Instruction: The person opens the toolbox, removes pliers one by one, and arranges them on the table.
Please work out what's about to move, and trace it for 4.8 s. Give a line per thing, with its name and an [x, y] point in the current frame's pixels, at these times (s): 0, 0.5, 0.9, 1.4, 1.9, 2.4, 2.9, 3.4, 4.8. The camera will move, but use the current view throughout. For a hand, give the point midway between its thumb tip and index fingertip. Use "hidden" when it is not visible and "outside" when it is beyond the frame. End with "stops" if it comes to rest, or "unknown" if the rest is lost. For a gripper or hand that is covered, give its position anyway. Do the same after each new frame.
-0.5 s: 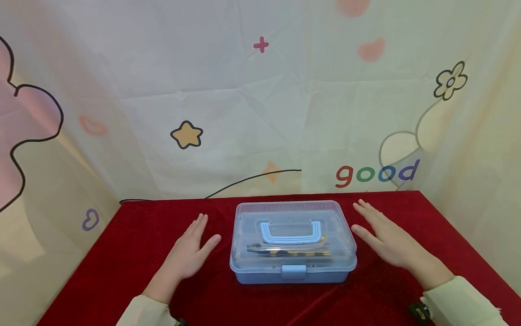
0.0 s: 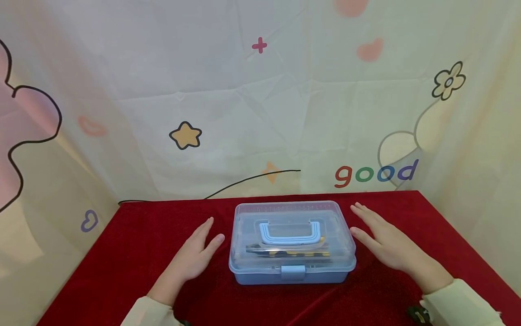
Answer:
left hand: [224, 222] [232, 222] [238, 222] [244, 224] stops
right hand: [347, 215] [347, 218] [344, 221] [340, 224] [336, 227] [328, 234] [321, 237] [314, 251] [303, 271]

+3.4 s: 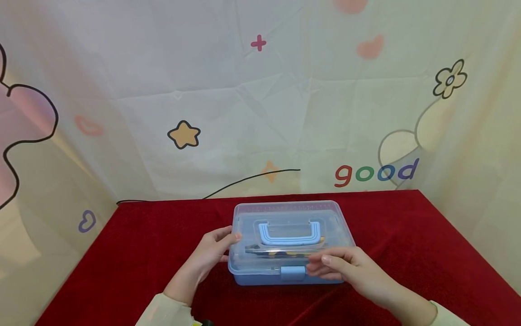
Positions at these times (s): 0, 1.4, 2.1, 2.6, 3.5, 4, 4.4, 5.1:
right hand: [314, 252] [303, 271] [301, 268] [302, 271] [303, 286] [305, 279] [307, 276] [327, 231]

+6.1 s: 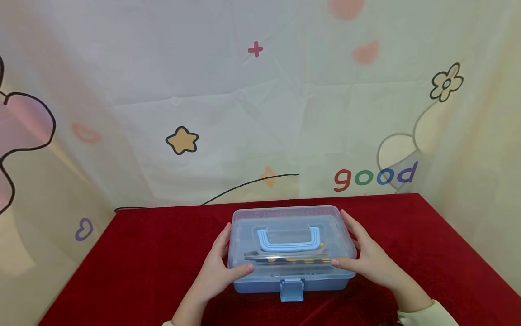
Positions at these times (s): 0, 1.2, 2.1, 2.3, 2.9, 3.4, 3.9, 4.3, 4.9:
right hand: [333, 228] [334, 236] [328, 242] [330, 240] [333, 237] [334, 236] [336, 234] [337, 232] [339, 228]

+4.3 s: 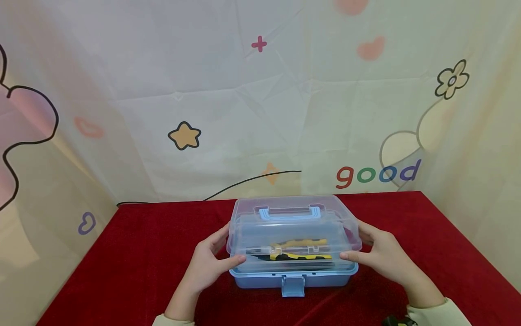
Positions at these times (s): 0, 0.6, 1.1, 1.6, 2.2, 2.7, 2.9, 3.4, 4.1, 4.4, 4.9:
left hand: [244, 231] [244, 227] [243, 223] [242, 221] [242, 219] [242, 216] [242, 216] [242, 213] [243, 211] [243, 207] [243, 201]
right hand: [339, 229] [341, 225] [341, 223] [342, 220] [341, 216] [342, 212] [343, 211] [341, 210] [341, 204] [341, 202] [340, 197]

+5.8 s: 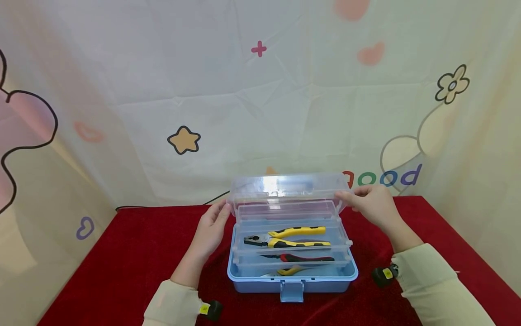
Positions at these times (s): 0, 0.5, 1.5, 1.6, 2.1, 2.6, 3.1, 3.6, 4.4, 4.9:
right hand: [338, 193] [337, 189] [337, 177] [338, 176] [339, 177] [341, 179] [338, 185] [337, 187] [333, 193] [332, 193]

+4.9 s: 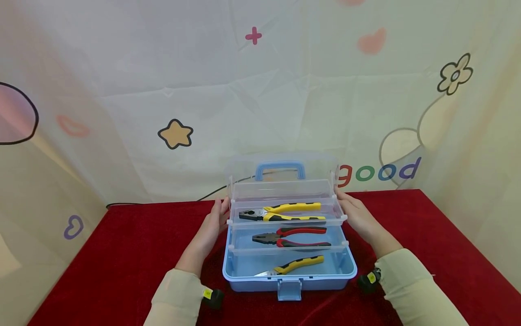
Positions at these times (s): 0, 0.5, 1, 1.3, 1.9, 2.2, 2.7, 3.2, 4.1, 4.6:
left hand: [233, 194] [233, 195] [231, 194] [229, 193] [228, 195] [228, 196] [230, 197] [230, 201] [230, 207] [231, 208]

